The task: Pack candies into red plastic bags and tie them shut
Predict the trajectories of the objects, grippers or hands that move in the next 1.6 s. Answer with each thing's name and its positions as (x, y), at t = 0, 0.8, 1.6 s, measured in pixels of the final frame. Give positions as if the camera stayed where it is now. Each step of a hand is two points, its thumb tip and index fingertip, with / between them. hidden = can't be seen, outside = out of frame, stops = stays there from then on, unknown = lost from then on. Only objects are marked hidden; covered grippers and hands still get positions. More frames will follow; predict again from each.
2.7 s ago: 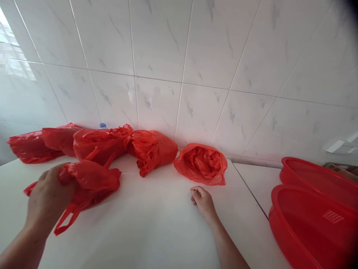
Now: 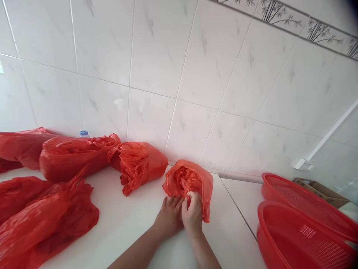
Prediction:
red plastic bag for candies: hidden (182, 231) (204, 241)
left hand: (184, 221)/(185, 200) (186, 212)/(187, 199) (176, 186)/(174, 181)
right hand: (188, 198)/(186, 192) (185, 220)/(182, 217) (216, 228)/(210, 231)

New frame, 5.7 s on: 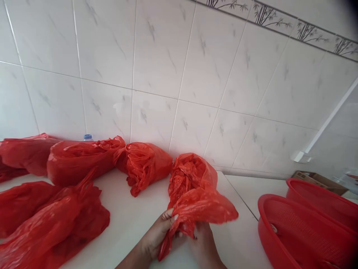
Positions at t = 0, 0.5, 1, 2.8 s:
red plastic bag for candies: (199, 211) (193, 203) (197, 222) (199, 248)
left hand: (182, 215)/(185, 218) (183, 215)/(186, 224) (194, 246)/(193, 216) (185, 252)/(196, 241)
right hand: (184, 223)/(185, 214) (218, 210)/(213, 213) (210, 228)/(217, 231) (217, 260)/(208, 230)

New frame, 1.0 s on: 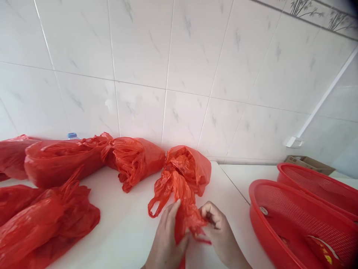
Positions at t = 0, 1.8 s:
red plastic bag for candies: (186, 213) (189, 236)
left hand: (184, 235)/(182, 207) (175, 242)/(186, 231)
right hand: (199, 217)/(205, 220) (207, 246)/(199, 219)

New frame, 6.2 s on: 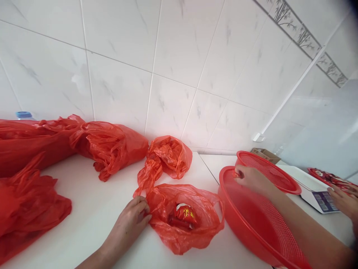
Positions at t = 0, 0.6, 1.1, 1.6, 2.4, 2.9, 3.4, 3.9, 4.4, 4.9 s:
red plastic bag for candies: (183, 220) (182, 219) (183, 218) (182, 218) (183, 219) (183, 212) (183, 209) (183, 234) (183, 224) (181, 223)
small dark red candy: hidden hidden hidden (251, 185) (174, 196) (176, 197) hidden hidden hidden hidden
left hand: (149, 215)/(146, 219) (148, 215)/(145, 219) (149, 214)/(146, 219) (148, 216)/(145, 220) (153, 213)/(151, 202) (152, 178)/(151, 183) (157, 158)/(157, 165) (185, 184)/(187, 192) (170, 186)/(176, 191) (170, 184)/(170, 188)
right hand: (236, 178)/(238, 180) (231, 184)/(236, 191) unknown

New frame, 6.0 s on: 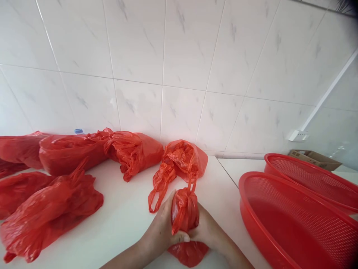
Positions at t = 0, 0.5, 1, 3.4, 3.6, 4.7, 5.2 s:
red plastic bag for candies: (187, 223) (187, 218) (195, 230) (92, 199) (82, 210) stops
empty red plastic bag: (162, 182) (162, 182) (162, 182) (160, 183) (156, 205) (181, 199) (185, 196)
left hand: (188, 237)/(178, 193) (182, 217)/(187, 220) (189, 224)/(195, 212) (97, 204)/(99, 187) (141, 211)/(150, 193) (177, 209)/(171, 213) (149, 182)/(151, 187)
right hand: (181, 236)/(179, 205) (184, 219)/(183, 206) (197, 200)/(193, 201) (149, 239)/(150, 211) (153, 242)/(156, 245) unknown

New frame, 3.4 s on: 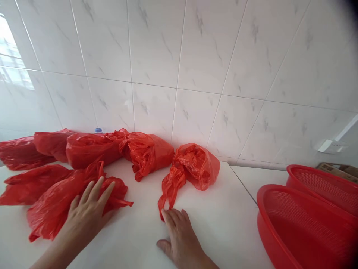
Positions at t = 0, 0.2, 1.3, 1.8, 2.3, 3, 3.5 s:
red plastic bag for candies: (107, 196) (99, 205) stops
empty red plastic bag: (171, 187) (167, 209) (195, 208) (198, 204) (195, 233) (193, 234) (197, 236)
left hand: (112, 201)/(114, 184) (151, 213)/(161, 196) (189, 218)/(183, 220) (162, 185)/(163, 190) (181, 228)/(192, 222) (186, 243)/(197, 215) (189, 229)/(201, 220)
right hand: (158, 244)/(160, 214) (162, 247)/(165, 250) unknown

